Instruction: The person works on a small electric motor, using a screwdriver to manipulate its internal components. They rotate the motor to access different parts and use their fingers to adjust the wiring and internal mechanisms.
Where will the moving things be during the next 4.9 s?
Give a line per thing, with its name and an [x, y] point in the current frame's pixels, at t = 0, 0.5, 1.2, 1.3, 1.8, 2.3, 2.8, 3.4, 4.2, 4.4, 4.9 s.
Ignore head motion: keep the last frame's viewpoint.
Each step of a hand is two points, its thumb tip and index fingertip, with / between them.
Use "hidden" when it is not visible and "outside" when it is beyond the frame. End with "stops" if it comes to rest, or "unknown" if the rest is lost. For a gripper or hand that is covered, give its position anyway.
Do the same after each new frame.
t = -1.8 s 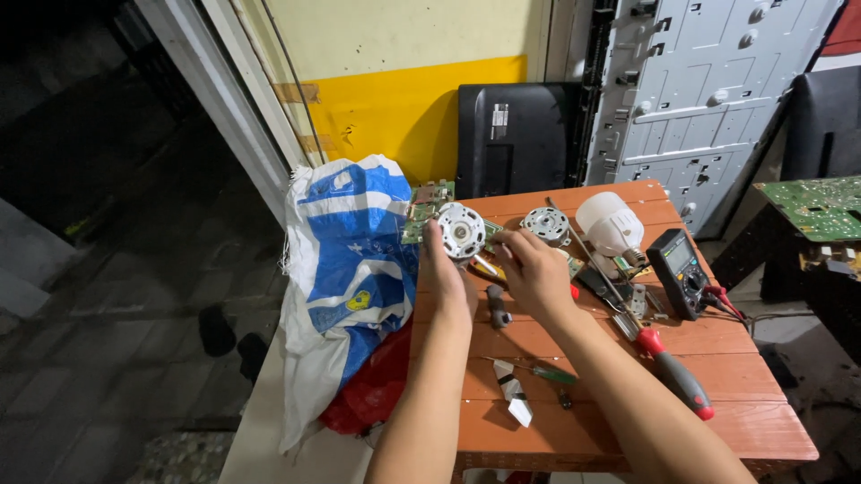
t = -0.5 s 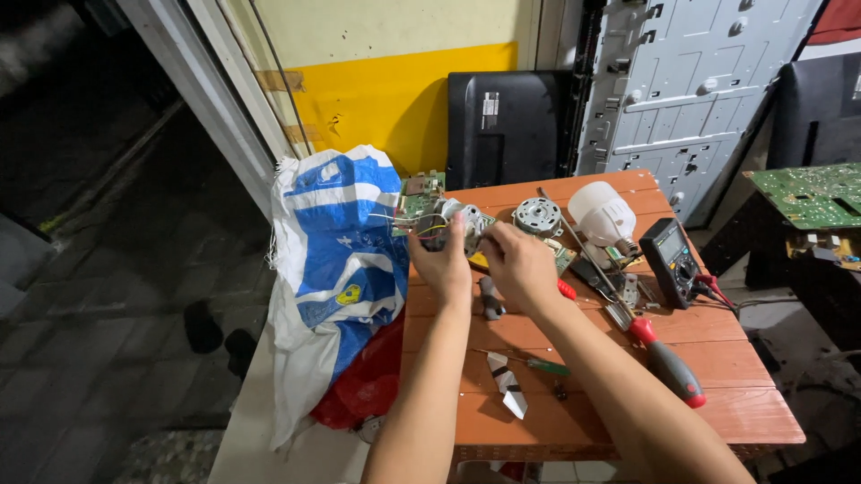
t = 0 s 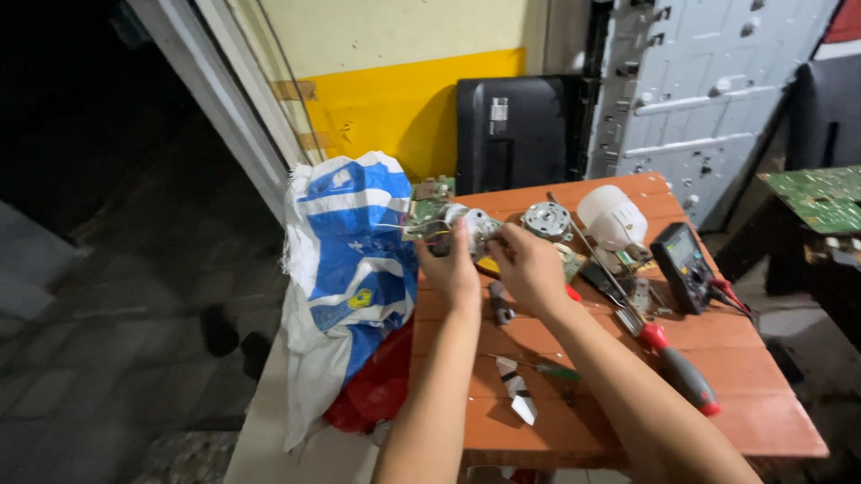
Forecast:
left hand: [462, 218]/[435, 227] [468, 215]/[444, 221] [463, 217]/[450, 225] [468, 215]/[452, 227] [464, 205]/[446, 221] [463, 212]/[448, 225] [463, 209]/[449, 225] [451, 226]/[466, 225] [453, 224]/[452, 216] [450, 225]/[450, 227] [448, 221]/[455, 218]
right hand: [491, 247]/[496, 241] [487, 252]/[492, 244] [494, 253]/[499, 249] [498, 241]/[502, 237] [486, 248]/[491, 251] [487, 248]/[496, 252] [492, 242]/[499, 242] [492, 252]/[501, 252] [491, 245]/[499, 247] [487, 252]/[487, 253] [489, 256]/[498, 260]

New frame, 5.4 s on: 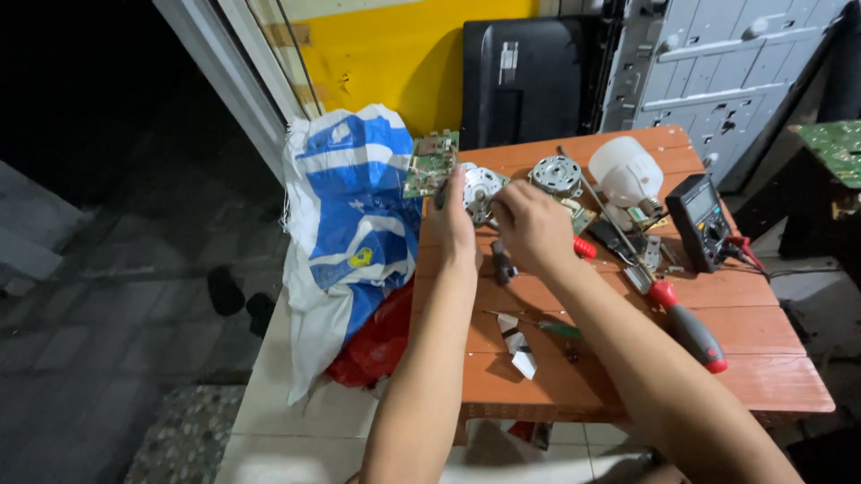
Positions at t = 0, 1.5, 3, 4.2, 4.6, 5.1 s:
left hand: [468, 152]/[457, 172] [491, 147]/[466, 170] [478, 160]/[456, 173] [456, 152]/[447, 164] [453, 157]/[442, 172] [455, 161]/[443, 175]
right hand: [494, 207]/[500, 206] [506, 189]/[512, 191] [500, 193]/[510, 193] [488, 202]/[492, 194] [492, 193]/[494, 195] [484, 199]/[492, 195]

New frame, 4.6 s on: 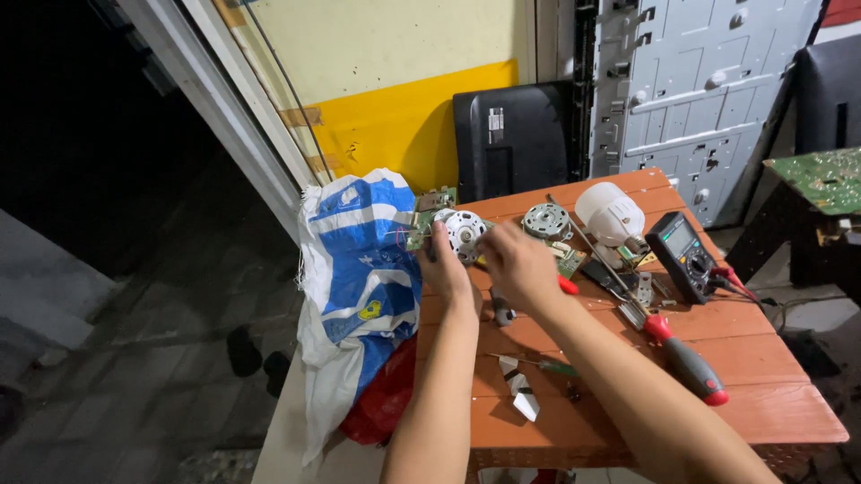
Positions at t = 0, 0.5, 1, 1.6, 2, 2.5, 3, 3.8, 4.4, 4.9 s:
small thin metal tool: [478, 248] [476, 247] [472, 247] [479, 242] [472, 250] [472, 250] [482, 243] [482, 243] [481, 243] [493, 230]
left hand: [441, 217]/[436, 231] [442, 221]/[436, 233] [442, 215]/[440, 230] [443, 219]/[450, 229] [435, 220]/[436, 233] [436, 225]/[449, 230] [437, 219]/[447, 230] [436, 221]/[447, 232] [445, 217]/[452, 229] [449, 211]/[457, 225]
right hand: [482, 246]/[484, 248] [476, 252]/[483, 247] [476, 253]/[482, 246] [483, 251]/[489, 247] [470, 260]/[476, 258] [475, 256]/[483, 253] [486, 250]/[494, 249] [486, 250]/[491, 247] [484, 250]/[492, 249] [496, 232]/[502, 233]

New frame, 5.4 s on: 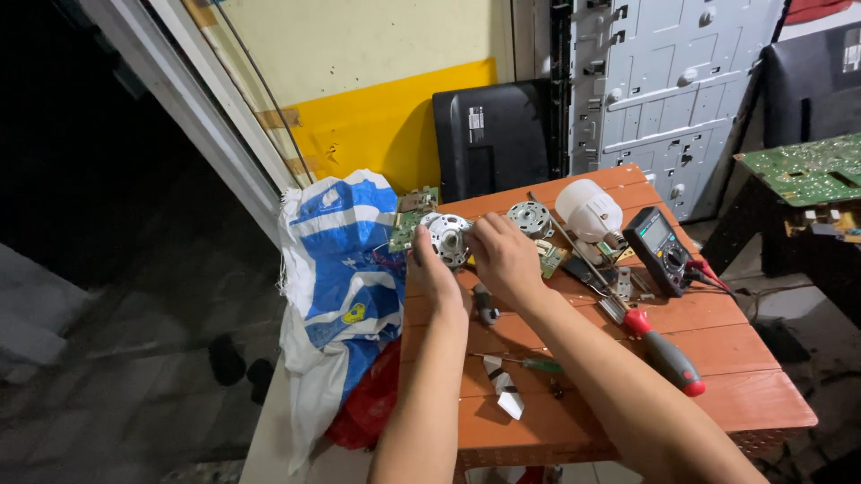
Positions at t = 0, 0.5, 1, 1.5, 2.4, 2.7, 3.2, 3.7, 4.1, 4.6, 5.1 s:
small thin metal tool: [464, 234] [456, 248] [474, 232] [509, 211] [523, 203] [502, 212] [471, 230] [471, 238] [471, 241] [468, 246] [464, 252]
left hand: [424, 212]/[426, 229] [414, 212]/[416, 229] [421, 211]/[425, 229] [407, 222]/[416, 224] [403, 222]/[406, 241] [411, 217]/[407, 237] [430, 215]/[420, 230] stops
right hand: [470, 236]/[478, 242] [462, 256]/[470, 261] [475, 240]/[482, 239] [509, 210]/[514, 206] [530, 204]/[527, 201] [504, 221]/[502, 214] [479, 237]/[469, 229] [477, 243]/[480, 241] [477, 247]/[479, 242] [475, 249]/[482, 251] [472, 254]/[475, 251]

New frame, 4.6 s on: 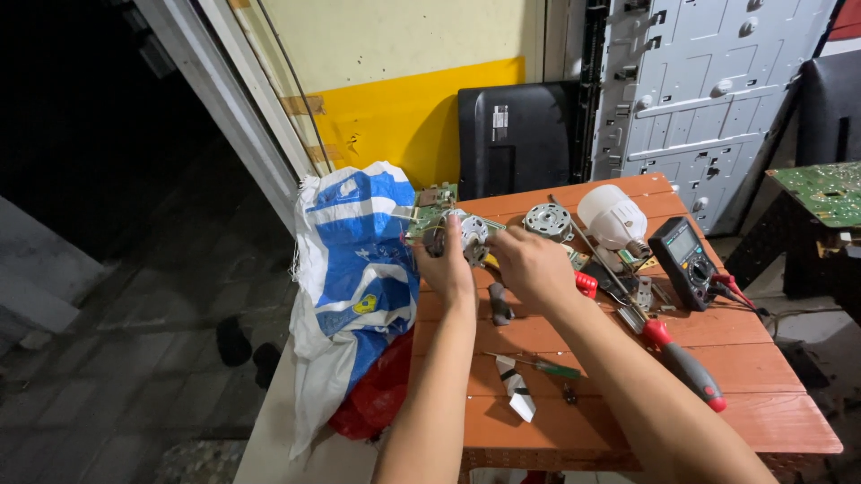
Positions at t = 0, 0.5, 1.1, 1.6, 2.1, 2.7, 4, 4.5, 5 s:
small silver electric motor: [459, 235] [460, 237] [462, 236] [462, 238] [460, 236] [475, 227] [464, 235] stops
small thin metal tool: [487, 245] [482, 251] [482, 254] [479, 253] [475, 252] [503, 229] [491, 241] stops

